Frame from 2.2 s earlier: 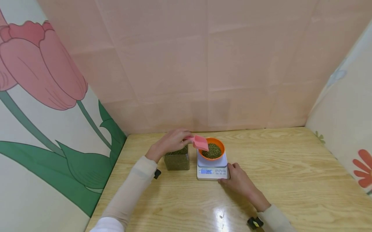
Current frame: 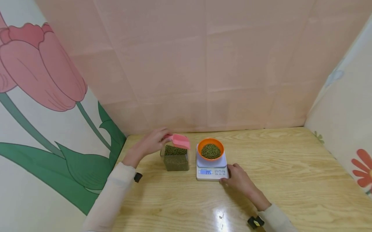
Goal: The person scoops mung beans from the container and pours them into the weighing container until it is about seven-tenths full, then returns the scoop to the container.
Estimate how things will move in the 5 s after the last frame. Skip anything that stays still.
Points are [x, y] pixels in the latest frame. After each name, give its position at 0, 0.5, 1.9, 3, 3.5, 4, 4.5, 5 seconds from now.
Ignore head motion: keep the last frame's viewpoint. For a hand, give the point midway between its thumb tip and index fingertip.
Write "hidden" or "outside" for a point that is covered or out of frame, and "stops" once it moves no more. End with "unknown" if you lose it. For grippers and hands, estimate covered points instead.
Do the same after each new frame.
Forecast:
pink plastic scoop: [180, 141] [173, 142] [169, 147] [173, 150] [175, 151] stops
left hand: [180, 139] [173, 140] [171, 146] [176, 149] [180, 150] stops

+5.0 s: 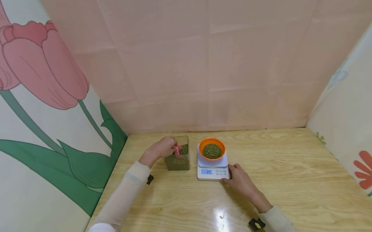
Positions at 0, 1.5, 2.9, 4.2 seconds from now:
left hand: [183, 150] [184, 148] [180, 144] [176, 144]

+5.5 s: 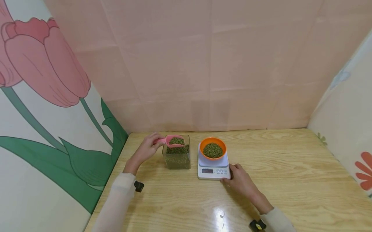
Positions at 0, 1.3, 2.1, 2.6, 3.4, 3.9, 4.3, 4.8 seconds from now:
pink plastic scoop: [174, 141] [178, 135] [185, 131] [189, 130] [195, 131] [197, 133] [198, 134] [200, 136]
left hand: [173, 141] [176, 136] [183, 132] [186, 131] [193, 131] [195, 133] [197, 134] [199, 135]

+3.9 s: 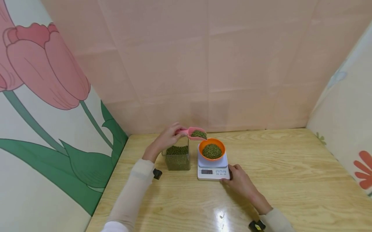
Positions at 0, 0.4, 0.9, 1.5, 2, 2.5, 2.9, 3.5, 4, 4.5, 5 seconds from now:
pink plastic scoop: [196, 133] [197, 135] [199, 137] [199, 138] [199, 139] [199, 140] [198, 140] [199, 141] [199, 141] [196, 139] [192, 139]

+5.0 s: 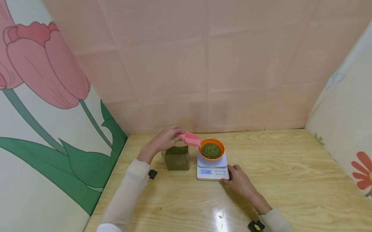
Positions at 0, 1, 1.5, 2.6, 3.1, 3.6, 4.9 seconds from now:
pink plastic scoop: [191, 139] [183, 140] [177, 139] [171, 145] [169, 147] [172, 149] [177, 151]
left hand: [192, 138] [183, 138] [177, 139] [173, 143] [172, 147] [174, 148] [181, 149]

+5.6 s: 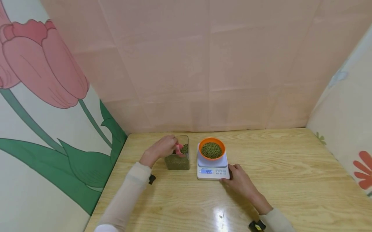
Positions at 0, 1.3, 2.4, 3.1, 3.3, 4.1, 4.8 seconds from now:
pink plastic scoop: [178, 150] [178, 149] [179, 147] [178, 146] [178, 146] [177, 145] [174, 143]
left hand: [185, 150] [185, 148] [182, 144] [178, 144] [177, 144] [176, 144] [173, 143]

